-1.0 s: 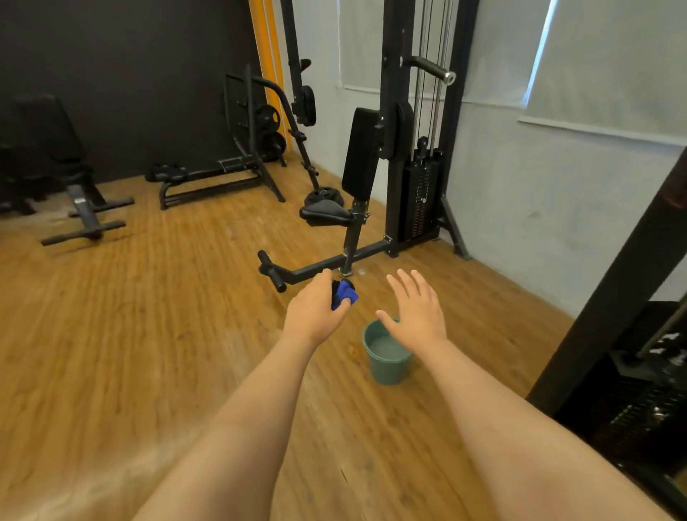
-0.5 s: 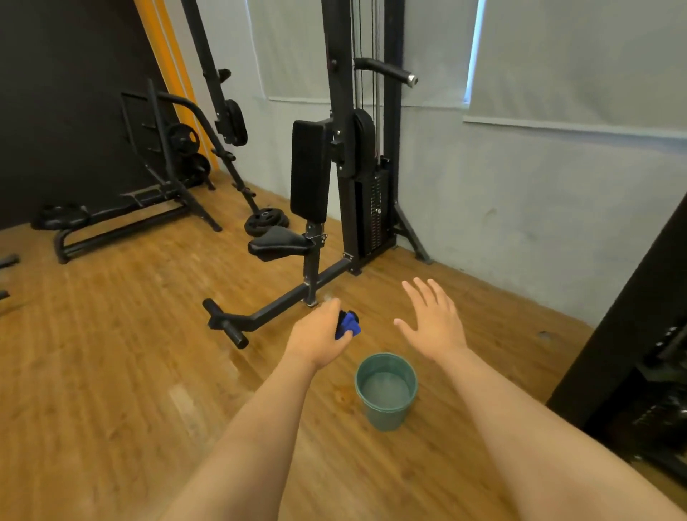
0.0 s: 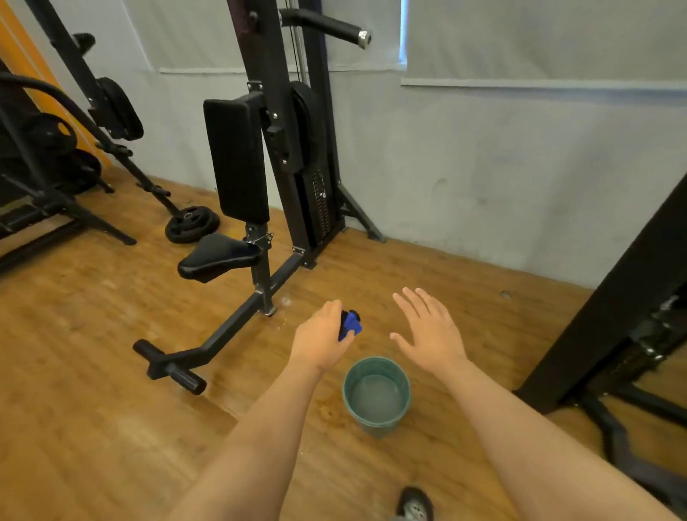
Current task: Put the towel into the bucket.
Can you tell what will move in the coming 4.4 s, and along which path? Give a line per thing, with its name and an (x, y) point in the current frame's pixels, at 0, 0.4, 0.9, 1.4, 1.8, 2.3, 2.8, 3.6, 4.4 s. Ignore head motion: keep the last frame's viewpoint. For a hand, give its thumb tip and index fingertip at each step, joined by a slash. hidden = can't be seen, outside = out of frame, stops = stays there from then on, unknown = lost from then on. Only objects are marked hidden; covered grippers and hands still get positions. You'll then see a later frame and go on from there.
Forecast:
blue towel with black trim: (349, 324) (366, 258) (364, 220) (367, 212) (362, 207) (363, 204) (365, 214) (366, 222) (361, 242)
left hand: (353, 327)/(342, 317) (374, 258)/(364, 248) (361, 222)/(361, 206) (358, 210)/(371, 193) (363, 209)/(365, 201) (353, 192)/(350, 196) (358, 198)/(353, 200) (358, 222)/(354, 216) (348, 244)/(344, 231)
right hand: (392, 329)/(398, 289) (389, 260)/(390, 245) (376, 218)/(373, 203) (376, 210)/(369, 202) (373, 200)/(369, 193) (383, 190)/(384, 186) (387, 193)/(388, 192) (380, 211)/(380, 204) (382, 236)/(378, 230)

